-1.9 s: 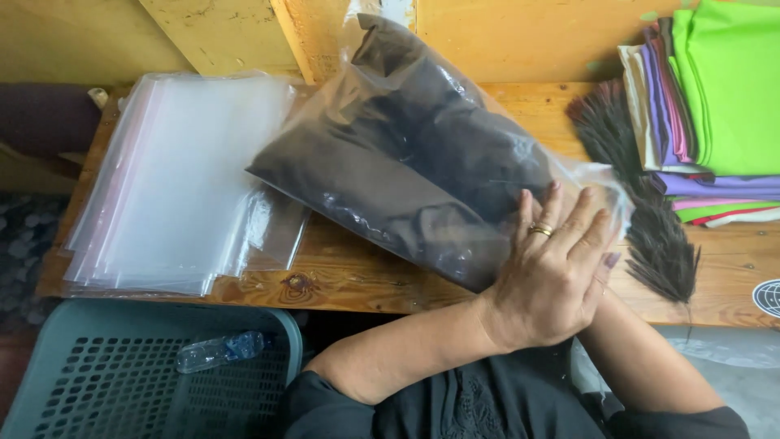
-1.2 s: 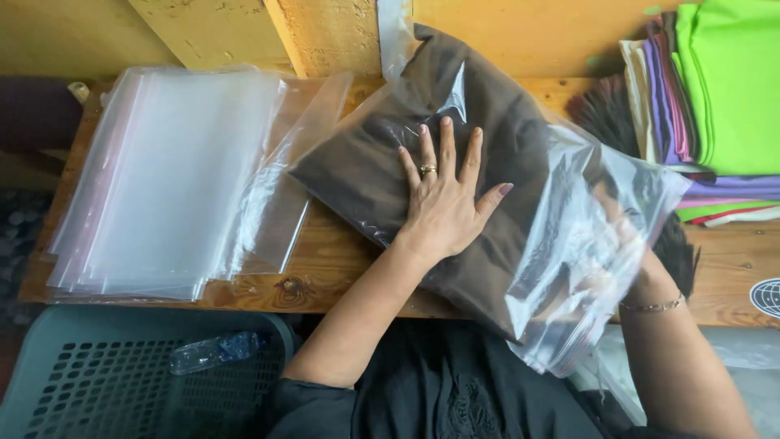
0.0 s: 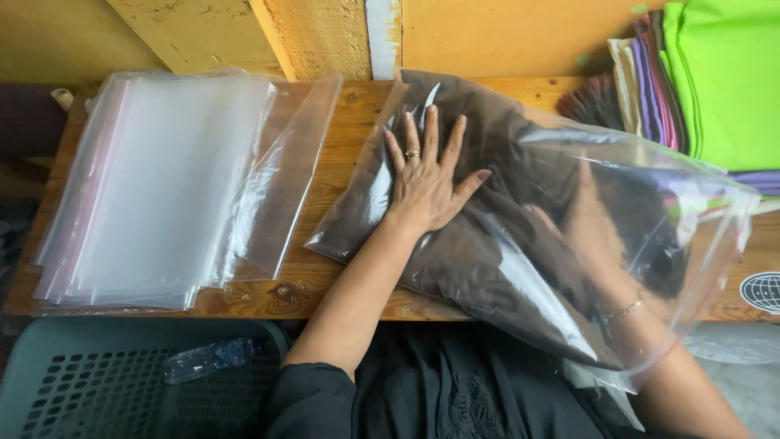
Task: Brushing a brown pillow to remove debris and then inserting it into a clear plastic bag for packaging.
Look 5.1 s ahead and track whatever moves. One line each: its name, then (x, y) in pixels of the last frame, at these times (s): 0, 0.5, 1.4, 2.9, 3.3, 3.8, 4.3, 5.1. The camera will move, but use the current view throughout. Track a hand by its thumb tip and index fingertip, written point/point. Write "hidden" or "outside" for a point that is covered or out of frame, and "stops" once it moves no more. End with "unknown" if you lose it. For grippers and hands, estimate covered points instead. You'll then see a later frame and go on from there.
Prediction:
brown pillow: (481, 213) (449, 237) (450, 231) (448, 220) (453, 227) (452, 232) (443, 231) (447, 200)
clear plastic zip bag: (524, 222) (491, 242) (491, 240) (479, 226) (484, 235) (480, 239) (477, 240) (484, 201)
left hand: (485, 174)/(462, 117) (513, 179)/(494, 111) (548, 186)/(513, 143) (486, 138)/(465, 111) (484, 184)/(449, 147) (471, 180)/(436, 146) (476, 170)/(448, 130) (443, 203)/(409, 147)
right hand: (539, 205)/(591, 149) (539, 242)/(546, 188) (559, 220)/(594, 180) (554, 199)/(589, 179) (571, 182)/(596, 158) (562, 197)/(605, 150) (570, 181)/(588, 174) (700, 152)/(608, 94)

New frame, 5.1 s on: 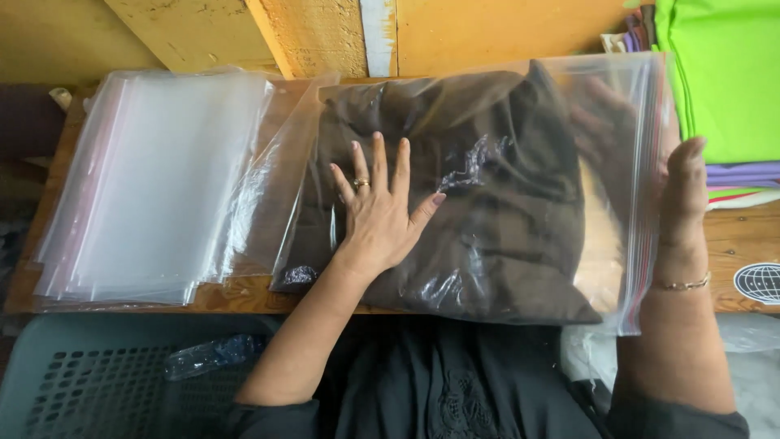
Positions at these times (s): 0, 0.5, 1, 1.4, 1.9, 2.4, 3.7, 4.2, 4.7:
brown pillow: (445, 195) (432, 193) (431, 184) (427, 195) (430, 203) (429, 201) (419, 227) stops
clear plastic zip bag: (481, 195) (458, 193) (446, 184) (446, 197) (444, 203) (442, 202) (429, 229) stops
left hand: (441, 199)/(406, 144) (459, 224)/(434, 168) (463, 205)/(438, 158) (453, 231)/(435, 189) (438, 137)/(417, 102) (437, 146)/(417, 113) (482, 169)/(465, 130) (500, 158)/(483, 119) (499, 157)/(482, 111)
right hand: (690, 141)/(601, 88) (478, 264)/(499, 199) (464, 226)/(491, 178) (476, 249)/(498, 203) (465, 151)/(489, 112) (459, 157)/(483, 121) (552, 152)/(563, 162) (570, 145)/(563, 154) (527, 149)/(532, 136)

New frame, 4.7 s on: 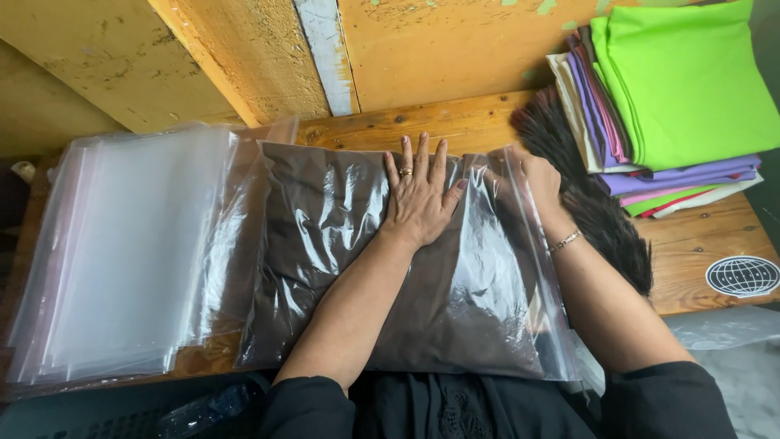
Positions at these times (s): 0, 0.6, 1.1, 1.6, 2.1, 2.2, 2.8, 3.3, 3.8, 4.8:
brown pillow: (392, 259) (395, 258) (392, 257) (388, 255) (395, 257) (395, 260) (405, 243) (415, 216) (408, 219) (411, 241)
clear plastic zip bag: (405, 259) (410, 258) (408, 257) (405, 256) (408, 257) (407, 260) (423, 239) (431, 215) (423, 217) (426, 238)
left hand: (465, 182)/(443, 139) (466, 182)/(443, 138) (467, 182)/(455, 151) (465, 179)/(450, 147) (452, 151)/(440, 148) (457, 164)/(445, 158) (401, 278)/(363, 228) (410, 243)/(379, 200) (403, 260)/(381, 222) (408, 189)/(388, 157)
right hand: (492, 168)/(496, 155) (512, 151)/(506, 160) (493, 199)/(499, 202) (513, 288)/(507, 255) (550, 282)/(564, 228) (467, 323)/(478, 256) (445, 251)/(458, 199) (424, 221)/(440, 174) (431, 228)/(448, 187) (414, 186)/(433, 146)

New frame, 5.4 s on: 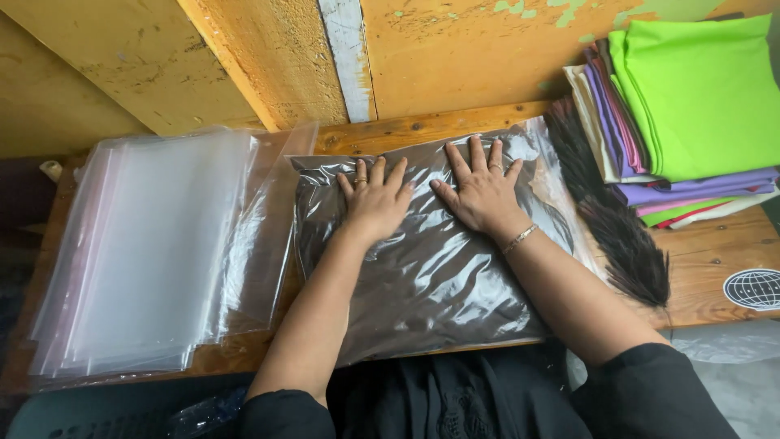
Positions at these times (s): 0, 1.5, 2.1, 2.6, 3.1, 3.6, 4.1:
brown pillow: (420, 244) (425, 222) (421, 214) (423, 215) (434, 267) (429, 256) (426, 254)
clear plastic zip bag: (435, 241) (437, 220) (436, 212) (438, 213) (446, 265) (443, 255) (440, 253)
left hand: (409, 189)/(400, 162) (428, 200)/(403, 164) (430, 203)/(406, 170) (429, 203)/(406, 168) (429, 232)/(406, 208) (418, 190)/(396, 160) (419, 192)/(398, 162)
right hand: (432, 182)/(450, 144) (468, 196)/(485, 153) (455, 198)/(475, 157) (455, 198)/(477, 158) (469, 237)/(490, 193) (432, 200)/(446, 163) (432, 201)/(447, 162)

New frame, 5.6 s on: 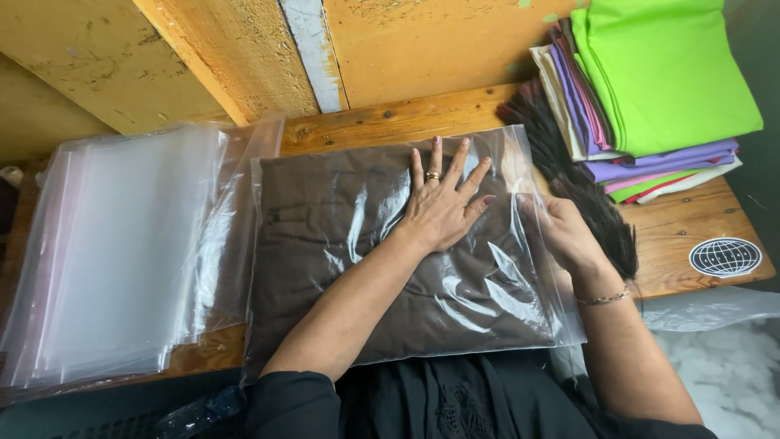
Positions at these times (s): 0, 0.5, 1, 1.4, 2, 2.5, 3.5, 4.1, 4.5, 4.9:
left hand: (494, 196)/(489, 159) (495, 202)/(494, 165) (498, 210)/(491, 161) (498, 205)/(485, 167) (497, 204)/(480, 167) (495, 203)/(479, 167) (483, 193)/(484, 159) (440, 184)/(438, 150) (432, 215)/(430, 167) (434, 218)/(431, 168)
right hand: (508, 204)/(508, 208) (494, 179)/(493, 189) (482, 121)/(488, 149) (558, 168)/(510, 185) (528, 244)/(518, 223) (516, 297)/(513, 292) (438, 297)/(459, 243) (438, 297)/(456, 242) (442, 299)/(456, 242) (430, 275)/(445, 208)

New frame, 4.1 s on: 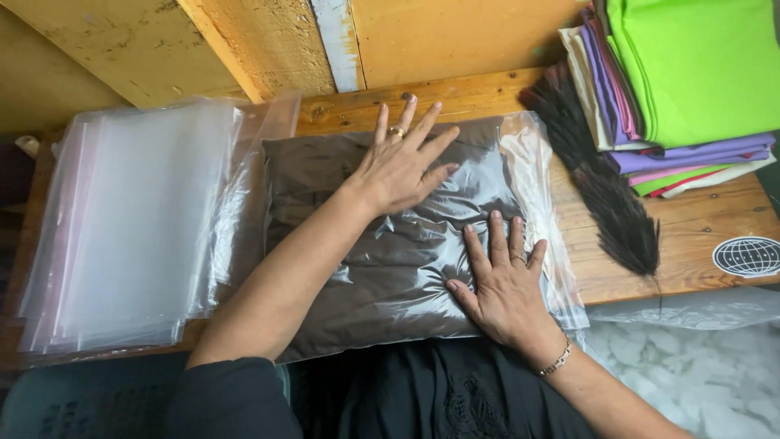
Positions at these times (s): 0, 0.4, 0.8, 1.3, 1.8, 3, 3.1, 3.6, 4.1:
left hand: (455, 168)/(454, 134) (444, 200)/(444, 151) (447, 204)/(445, 153) (444, 201)/(443, 154) (421, 193)/(423, 152) (515, 191)/(512, 141) (514, 193)/(510, 142) (514, 201)/(515, 133) (509, 202)/(493, 156)
right hand: (447, 283)/(467, 229) (450, 286)/(468, 229) (441, 260)/(459, 193) (430, 231)/(452, 183) (428, 230)/(451, 181) (534, 157)/(554, 145) (533, 141)/(551, 136) (522, 126)/(523, 124) (523, 119)/(520, 120)

